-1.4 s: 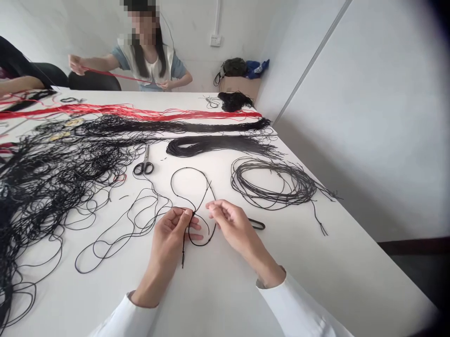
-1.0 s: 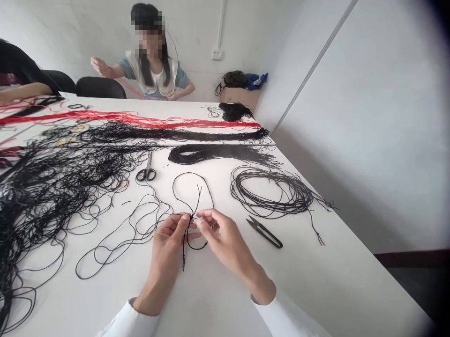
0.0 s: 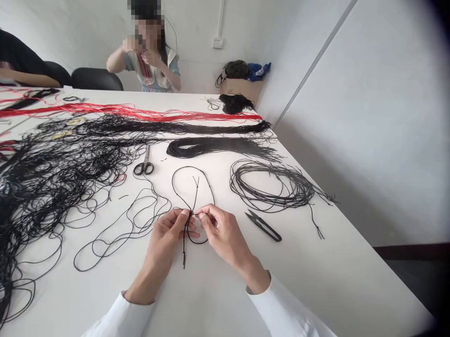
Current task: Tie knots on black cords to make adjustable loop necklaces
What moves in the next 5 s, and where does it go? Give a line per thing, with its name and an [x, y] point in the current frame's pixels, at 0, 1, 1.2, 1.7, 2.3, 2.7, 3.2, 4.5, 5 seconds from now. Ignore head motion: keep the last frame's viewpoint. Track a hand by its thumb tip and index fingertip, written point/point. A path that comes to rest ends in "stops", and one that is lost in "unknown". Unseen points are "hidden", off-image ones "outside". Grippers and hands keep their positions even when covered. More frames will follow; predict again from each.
left hand: [193, 210]/[194, 219] [195, 212]/[193, 222] [193, 213]/[193, 224] [192, 208]/[192, 220] [190, 204]/[189, 216] [189, 206]/[188, 215] [191, 203]/[189, 212] [185, 202]/[190, 211] [190, 205]/[187, 214]
right hand: [201, 215]/[196, 220] [202, 214]/[199, 219] [201, 215]/[198, 220] [201, 212]/[197, 217] [199, 207]/[196, 213] [199, 205]/[197, 213] [201, 206]/[197, 213] [197, 210]/[194, 214] [196, 212]/[193, 216]

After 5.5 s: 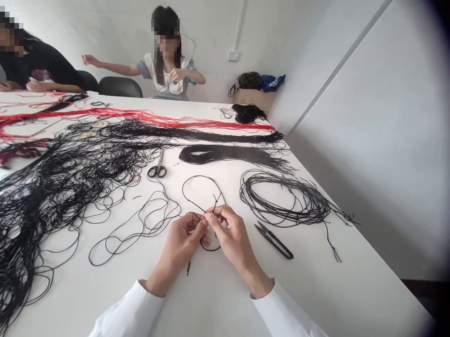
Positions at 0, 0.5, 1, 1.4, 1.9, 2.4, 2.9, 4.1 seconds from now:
black cord loop necklace: [204, 213] [197, 212] [201, 214] [195, 213] [195, 214] [197, 213] stops
left hand: [212, 217]/[209, 228] [196, 207]/[198, 216] [202, 214]/[201, 224] [201, 215]/[200, 234] [198, 211]/[200, 222] [198, 211]/[202, 218] [204, 215]/[203, 216] [203, 212]/[202, 216]
right hand: [208, 212]/[204, 218] [207, 216]/[203, 220] [212, 211]/[210, 208] [188, 209]/[188, 216] [199, 191]/[201, 198] [205, 205]/[205, 209] [205, 207]/[206, 211] [205, 213]/[205, 220]

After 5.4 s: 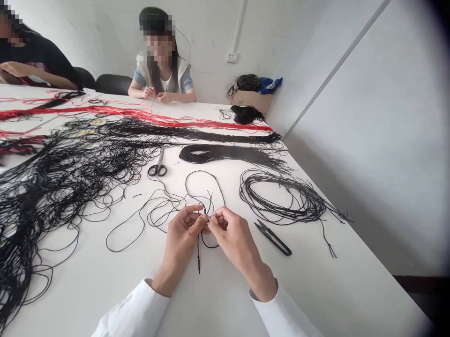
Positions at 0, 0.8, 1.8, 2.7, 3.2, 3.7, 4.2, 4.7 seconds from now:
left hand: [209, 213]/[203, 208] [208, 211]/[206, 215] [188, 202]/[184, 210] [194, 204]/[191, 211] [193, 203]/[191, 211] [187, 200]/[188, 199] [202, 213]/[202, 223] [183, 203]/[183, 210]
right hand: [210, 218]/[213, 225] [215, 208]/[212, 214] [229, 202]/[230, 204] [207, 214]/[204, 212] [212, 215]/[208, 215] [211, 213]/[210, 217] [214, 213]/[209, 216] [216, 211]/[210, 215]

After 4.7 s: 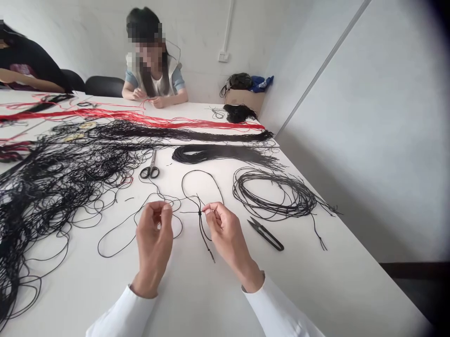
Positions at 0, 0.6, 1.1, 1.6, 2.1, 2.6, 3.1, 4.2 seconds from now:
left hand: [175, 205]/[175, 212] [190, 208]/[187, 224] [200, 213]/[199, 219] [201, 213]/[201, 217] [194, 210]/[195, 218] [193, 208]/[193, 213] [199, 213]/[200, 215] [204, 215]/[202, 228]
right hand: [208, 212]/[203, 216] [204, 215]/[198, 220] [205, 214]/[199, 217] [208, 213]/[202, 216] [206, 215]/[198, 219] [209, 205]/[209, 221] [207, 210]/[207, 211] [212, 198]/[209, 201]

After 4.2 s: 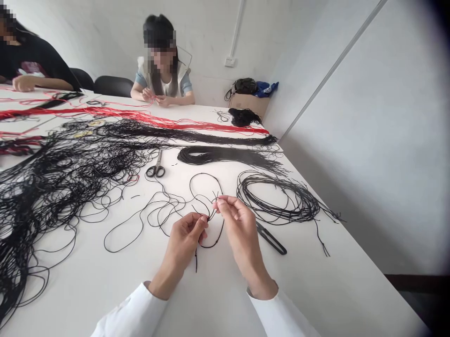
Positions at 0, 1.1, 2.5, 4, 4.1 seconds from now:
left hand: [209, 215]/[207, 227] [208, 215]/[211, 225] [200, 213]/[199, 221] [210, 216]/[211, 214] [208, 214]/[209, 217]
right hand: [219, 199]/[215, 201] [209, 208]/[207, 211] [214, 210]/[206, 214] [212, 215]/[206, 217] [211, 216]/[202, 215]

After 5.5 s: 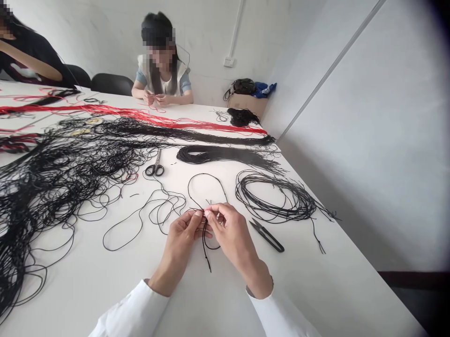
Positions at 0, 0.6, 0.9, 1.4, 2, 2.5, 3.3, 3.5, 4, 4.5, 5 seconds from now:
black cord loop necklace: [205, 214] [204, 217] [207, 219] [210, 225] [208, 217] [209, 219] [207, 216] [205, 215] [210, 208] [210, 214] [208, 216]
left hand: [206, 210]/[210, 217] [202, 211]/[201, 223] [207, 216]/[204, 227] [212, 220]/[208, 232] [210, 218]/[208, 218] [213, 218]/[211, 224] [210, 214]/[207, 220] [200, 208]/[203, 213] [177, 198]/[182, 200] [210, 213]/[208, 215] [211, 216]/[208, 220]
right hand: [208, 210]/[205, 214] [215, 211]/[209, 221] [207, 213]/[199, 211] [205, 211]/[199, 214] [213, 210]/[210, 216] [214, 217]/[212, 227] [209, 217]/[210, 222] [212, 215]/[213, 221] [223, 205]/[221, 213] [220, 206]/[218, 214] [217, 208]/[215, 212]

